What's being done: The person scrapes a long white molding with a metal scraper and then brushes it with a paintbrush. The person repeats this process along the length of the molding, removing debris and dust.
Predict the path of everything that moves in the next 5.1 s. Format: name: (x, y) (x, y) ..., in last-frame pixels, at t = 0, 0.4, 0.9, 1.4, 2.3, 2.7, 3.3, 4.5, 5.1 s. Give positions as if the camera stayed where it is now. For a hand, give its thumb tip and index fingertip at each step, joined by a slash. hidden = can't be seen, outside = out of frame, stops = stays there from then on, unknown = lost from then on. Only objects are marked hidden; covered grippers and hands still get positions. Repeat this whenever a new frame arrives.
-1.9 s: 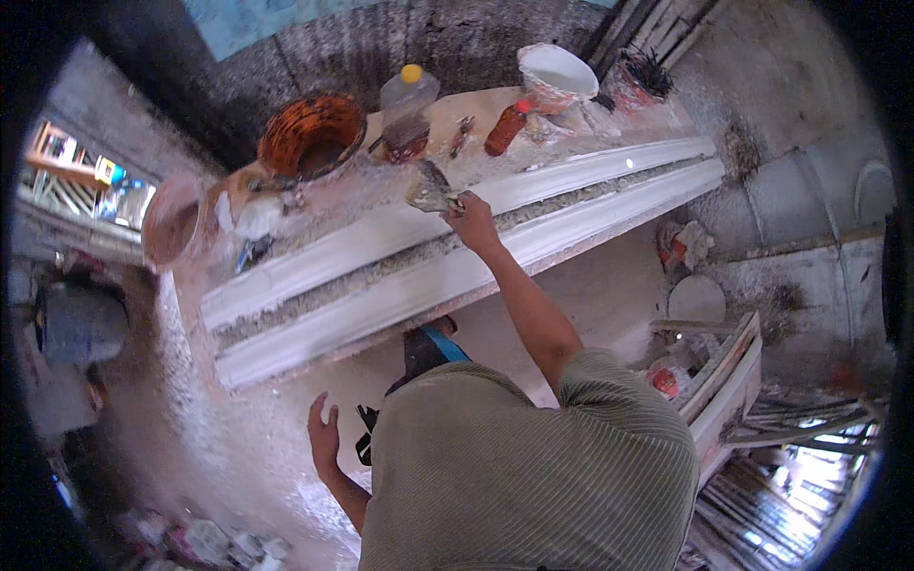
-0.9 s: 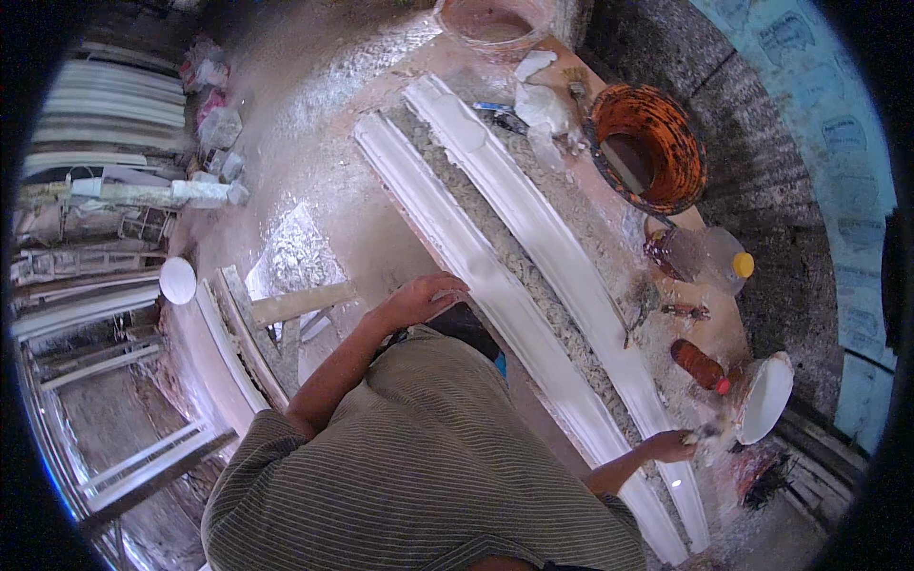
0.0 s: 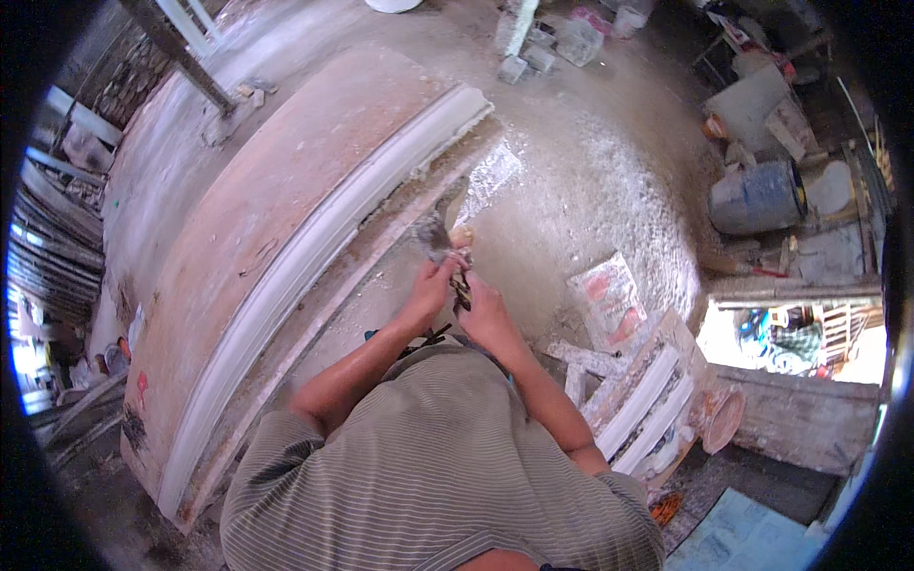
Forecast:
metal scraper with yellow-black handle: (446, 258) (353, 231) (393, 193) (426, 155) (468, 114) (471, 109) (400, 180) (441, 149) (430, 165)
paintbrush with red-white handle: (461, 248) (452, 216) (444, 128) (488, 84) (550, 89) (531, 81) (525, 106) (497, 119) (504, 126)
left hand: (454, 256)/(461, 248) (367, 228)/(359, 212) (401, 197)/(396, 192) (427, 167)/(422, 156) (467, 124)/(459, 119) (471, 117)/(465, 113) (401, 191)/(396, 186) (438, 162)/(430, 152) (431, 174)/(425, 169)
right hand: (464, 299)/(467, 274) (476, 236)/(475, 229) (440, 149)/(438, 146) (500, 104)/(499, 102) (553, 116)/(551, 116) (534, 109)/(531, 109) (534, 132)/(532, 132) (516, 143)/(515, 141) (516, 150)/(514, 151)

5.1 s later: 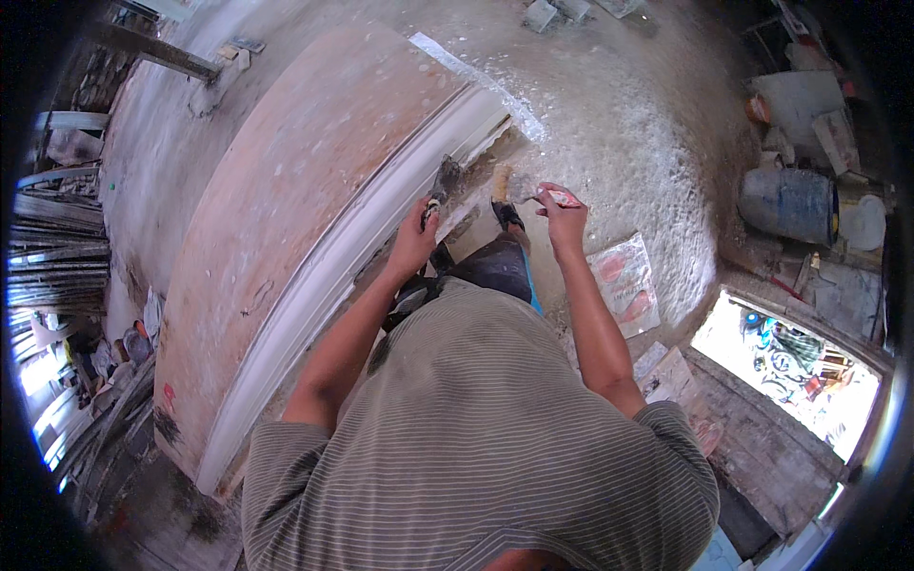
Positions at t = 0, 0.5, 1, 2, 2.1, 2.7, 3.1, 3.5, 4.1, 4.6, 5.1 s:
metal scraper with yellow-black handle: (437, 200) (476, 140) (475, 93) (493, 113) (495, 111) (486, 122) (482, 127) (513, 99) (479, 135) (485, 147) (492, 144)
paintbrush with red-white handle: (531, 190) (515, 199) (512, 164) (484, 181) (482, 180) (486, 190) (497, 200) (491, 206) (480, 217) (465, 210) (468, 216)
left hand: (438, 215)/(431, 201) (454, 146)/(473, 134) (526, 165)/(500, 156) (489, 178)/(478, 176) (488, 179)/(478, 176) (487, 185)/(480, 184) (493, 195)/(495, 204) (488, 203)/(489, 211) (473, 214)/(473, 216) (456, 208)/(462, 208) (460, 219)/(461, 215)
right hand: (543, 188)/(540, 186) (477, 145)/(478, 148) (476, 93)/(478, 95) (507, 108)/(495, 106) (512, 104)/(500, 103) (506, 115)/(493, 112) (501, 117)/(488, 115) (522, 101)/(504, 104) (497, 126)/(485, 127) (503, 148)/(503, 144) (509, 141)/(499, 140)

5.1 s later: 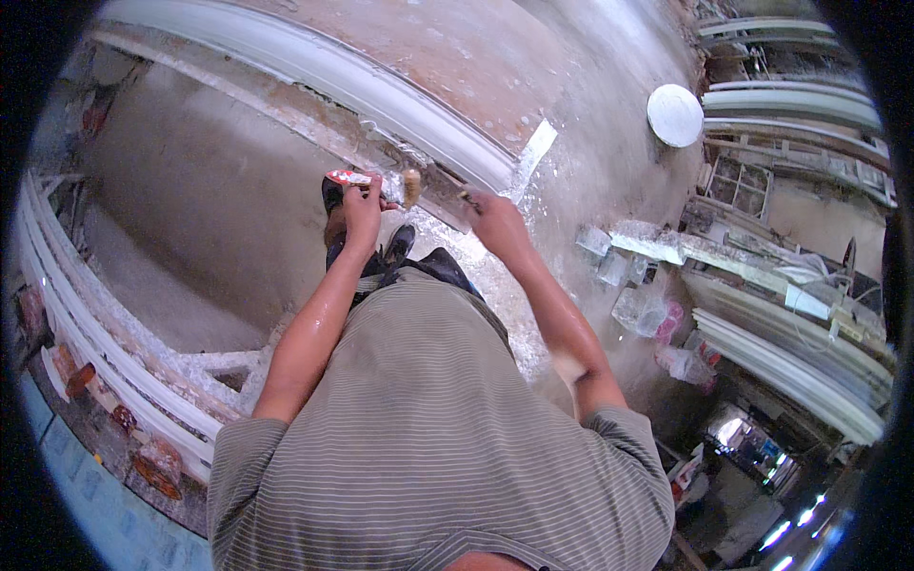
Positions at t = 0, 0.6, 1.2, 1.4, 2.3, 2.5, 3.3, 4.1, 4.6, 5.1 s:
metal scraper with yellow-black handle: (460, 191) (451, 174) (408, 137) (418, 142) (416, 143) (443, 161) (439, 169) (414, 166) (388, 174) (374, 153)
paintbrush with red-white handle: (380, 184) (347, 187) (335, 163) (343, 144) (359, 143) (368, 147) (352, 154) (349, 183) (334, 194) (306, 158)
left hand: (376, 175)/(379, 177) (343, 178)/(349, 177) (328, 154)/(334, 162) (340, 121)/(341, 133) (370, 123)/(361, 130) (368, 125)/(364, 132) (363, 139)/(350, 134) (357, 156)/(354, 161) (329, 166)/(337, 169) (319, 135)/(317, 133)
right hand: (467, 207)/(465, 197) (468, 187)/(455, 169) (415, 152)/(423, 143) (421, 153)/(427, 143) (422, 158)/(429, 149) (445, 172)/(450, 165) (446, 184)/(448, 177) (427, 189)/(426, 169) (408, 202)/(399, 178) (386, 186)/(379, 152)

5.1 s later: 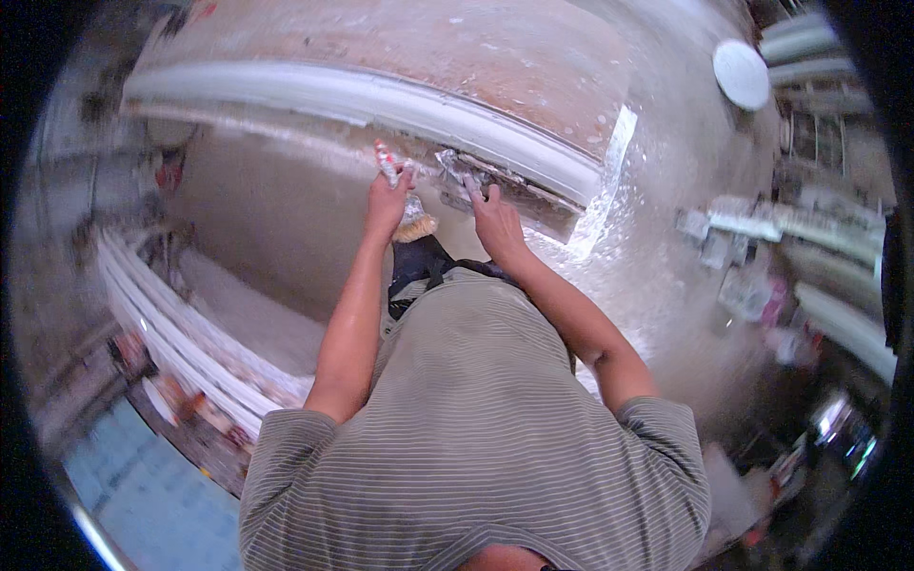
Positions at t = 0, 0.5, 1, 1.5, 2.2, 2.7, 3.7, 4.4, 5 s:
metal scraper with yellow-black handle: (466, 180) (459, 194) (448, 176) (430, 191) (498, 212) (526, 229) (557, 217) (514, 218) (575, 257)
paintbrush with red-white handle: (401, 194) (428, 120) (424, 116) (422, 119) (425, 123) (459, 150) (481, 134) (476, 129) (546, 156)
left hand: (408, 171)/(406, 168) (438, 129)/(433, 119) (434, 125)/(424, 114) (433, 128)/(425, 118) (440, 130)/(433, 124) (481, 152)/(477, 154) (507, 127)/(504, 123) (506, 124)/(502, 121) (570, 142)/(565, 145)
right hand: (484, 209)/(471, 178) (454, 216)/(466, 196) (443, 197)/(455, 170) (426, 224)/(430, 193) (485, 231)/(496, 219) (522, 245)/(529, 235) (534, 214)/(554, 217) (495, 230)/(516, 229) (561, 267)/(572, 264)

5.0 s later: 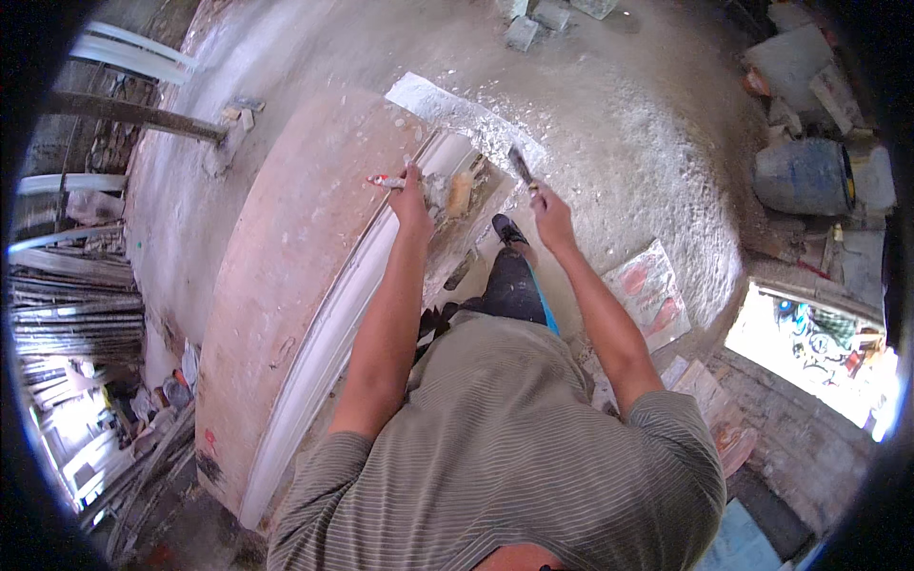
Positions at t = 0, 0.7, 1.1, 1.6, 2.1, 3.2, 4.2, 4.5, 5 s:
metal scraper with yellow-black handle: (527, 178) (491, 161) (488, 147) (495, 137) (478, 140) (408, 254) (385, 292) (409, 303) (362, 363)
paintbrush with red-white handle: (424, 188) (411, 194) (414, 205) (420, 210) (418, 211) (414, 238) (364, 281) (392, 294) (364, 266)
left hand: (413, 164)/(416, 167) (394, 194)/(404, 202) (396, 200)/(382, 206) (401, 205)/(394, 208) (403, 205)/(396, 210) (397, 270)/(404, 255) (365, 302)/(391, 288) (391, 307)/(416, 302) (371, 361)/(366, 356)
right hand: (534, 195)/(534, 182) (512, 174)/(504, 164) (503, 153)/(499, 146) (496, 141)/(491, 135) (495, 147)/(491, 142) (436, 248)/(409, 237) (400, 271)/(354, 266) (402, 271)/(364, 269) (362, 268)/(358, 261)

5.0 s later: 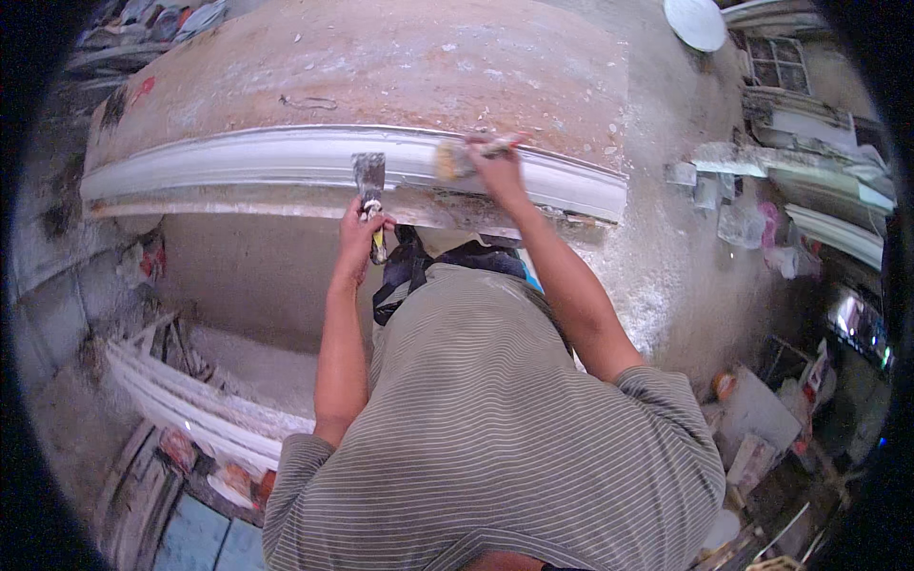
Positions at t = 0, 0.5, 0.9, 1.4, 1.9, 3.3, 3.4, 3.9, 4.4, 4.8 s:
metal scraper with yellow-black handle: (371, 203) (324, 150) (479, 150) (540, 165) (580, 176) (548, 165) (535, 158) (429, 146) (461, 145) (634, 193)
paintbrush with red-white handle: (474, 154) (602, 221) (609, 265) (611, 315) (621, 305) (606, 236) (589, 216) (550, 260) (521, 245) (498, 193)
left hand: (382, 213)/(379, 202) (311, 166)/(323, 153) (455, 156)/(473, 149) (523, 169)/(533, 164) (571, 179)/(578, 173) (519, 173)/(530, 163) (513, 171)/(521, 159) (411, 150)/(418, 142) (447, 153)/(454, 144) (628, 187)/(629, 175)
right hand: (473, 153)/(475, 145) (602, 212)/(607, 206) (611, 255)/(619, 250) (617, 307)/(622, 304) (625, 296)/(629, 293) (608, 235)/(611, 229) (594, 217)/(597, 211) (555, 260)/(560, 256) (524, 246)/(529, 242) (493, 180)/(494, 177)

